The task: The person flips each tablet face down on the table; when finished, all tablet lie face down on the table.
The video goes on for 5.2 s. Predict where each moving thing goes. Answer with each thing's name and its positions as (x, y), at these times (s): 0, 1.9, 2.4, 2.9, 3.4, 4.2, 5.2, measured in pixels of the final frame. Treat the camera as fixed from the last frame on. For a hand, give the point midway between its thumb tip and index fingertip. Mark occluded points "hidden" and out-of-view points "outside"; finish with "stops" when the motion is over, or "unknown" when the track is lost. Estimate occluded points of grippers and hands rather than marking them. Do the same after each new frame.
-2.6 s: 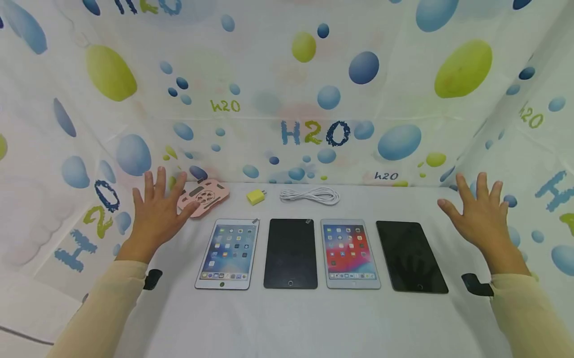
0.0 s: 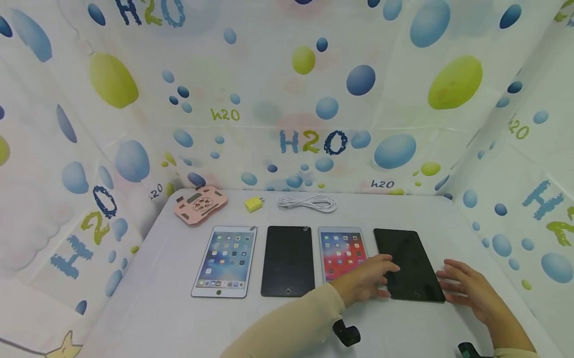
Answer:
large dark gray tablet with black front: (409, 264) (404, 247) (402, 249) (410, 250) (412, 261) stops
left hand: (389, 264) (413, 258) (403, 254) (394, 256) (385, 269) (393, 266) (392, 268)

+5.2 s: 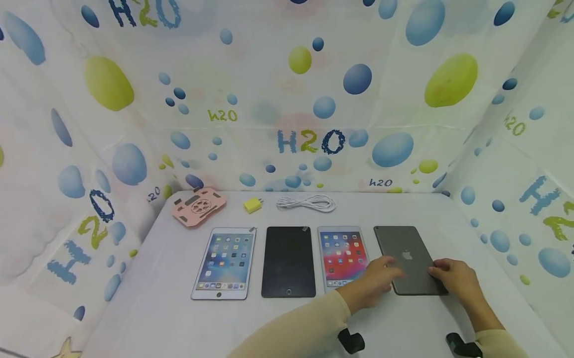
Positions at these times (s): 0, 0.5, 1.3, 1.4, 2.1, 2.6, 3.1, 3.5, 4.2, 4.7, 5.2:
gold tablet with red screen: (346, 260) (346, 260) (346, 260) (346, 260) (346, 260) (350, 255) (350, 251) (345, 250) (339, 248) (340, 247) (346, 249)
left hand: (393, 266) (318, 242) (320, 253) (320, 254) (322, 252) (327, 247) (337, 244) (340, 240) (339, 243) (327, 240) (324, 249)
right hand: (426, 265) (425, 266) (378, 259) (374, 259) (369, 255) (368, 252) (362, 246) (350, 245) (336, 251) (343, 255) (354, 254)

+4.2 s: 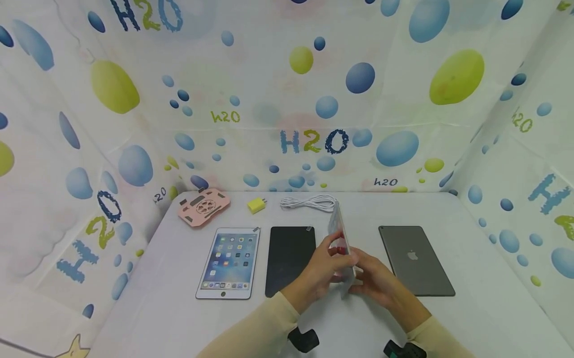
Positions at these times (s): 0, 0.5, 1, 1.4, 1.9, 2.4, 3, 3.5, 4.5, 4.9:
gold tablet with red screen: (342, 249) (344, 248) (349, 250) (353, 255) stops
left hand: (342, 244) (330, 241) (327, 249) stops
right hand: (340, 251) (347, 256) (358, 254) (363, 256) (365, 259) (366, 266) (361, 255) (322, 250) (313, 247) (313, 247)

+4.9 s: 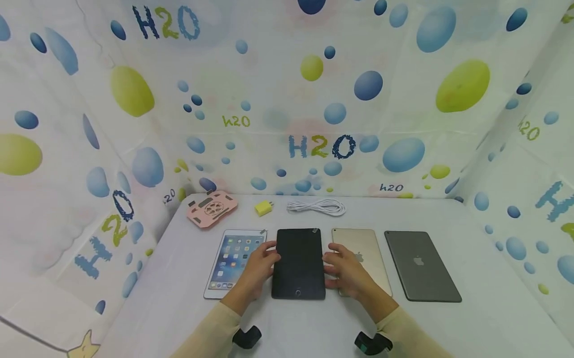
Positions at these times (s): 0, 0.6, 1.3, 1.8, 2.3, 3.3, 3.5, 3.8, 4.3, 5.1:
gray tablet with black front: (299, 263) (300, 257) (290, 253) (285, 251) (284, 251) (285, 245) (287, 246) (291, 249) (294, 253) (299, 256)
left hand: (271, 248) (277, 248) (283, 240) (280, 238) (272, 233) (260, 226) (259, 229) (263, 238) (265, 249) (269, 249)
right hand: (319, 250) (312, 255) (291, 247) (282, 251) (281, 256) (298, 254) (300, 254) (307, 252) (309, 253) (312, 257)

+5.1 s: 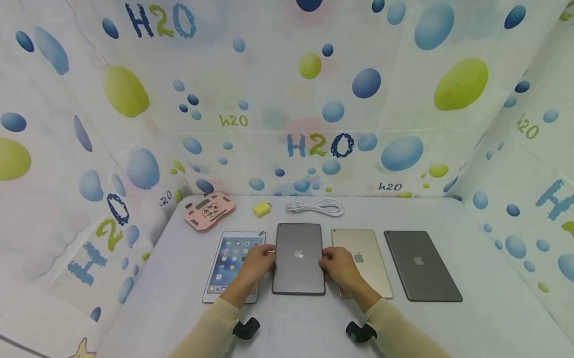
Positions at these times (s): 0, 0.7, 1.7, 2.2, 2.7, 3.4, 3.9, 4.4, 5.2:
gold tablet with blue screen: (235, 266) (235, 266) (235, 266) (235, 266) (235, 266) (235, 266) (235, 266) (235, 262) (224, 256)
left hand: (268, 251) (272, 252) (272, 256) (227, 245) (205, 250) (208, 252) (210, 253) (215, 253) (222, 245)
right hand: (312, 258) (314, 264) (314, 264) (295, 250) (268, 255) (263, 259) (262, 260) (248, 254) (225, 254)

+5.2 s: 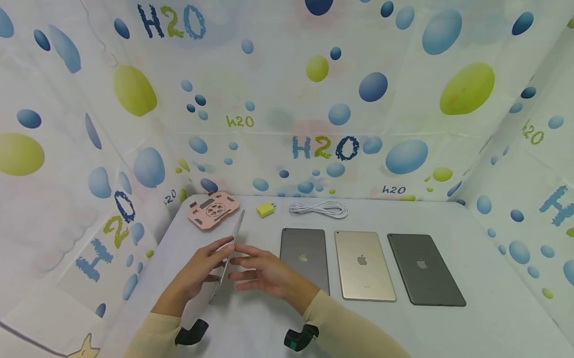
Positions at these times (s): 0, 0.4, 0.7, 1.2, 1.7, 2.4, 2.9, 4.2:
left hand: (227, 244) (222, 243) (214, 238) (199, 235) (200, 245) (204, 256) (208, 254) (210, 259)
right hand: (229, 253) (224, 255) (219, 260) (242, 260) (247, 257) stops

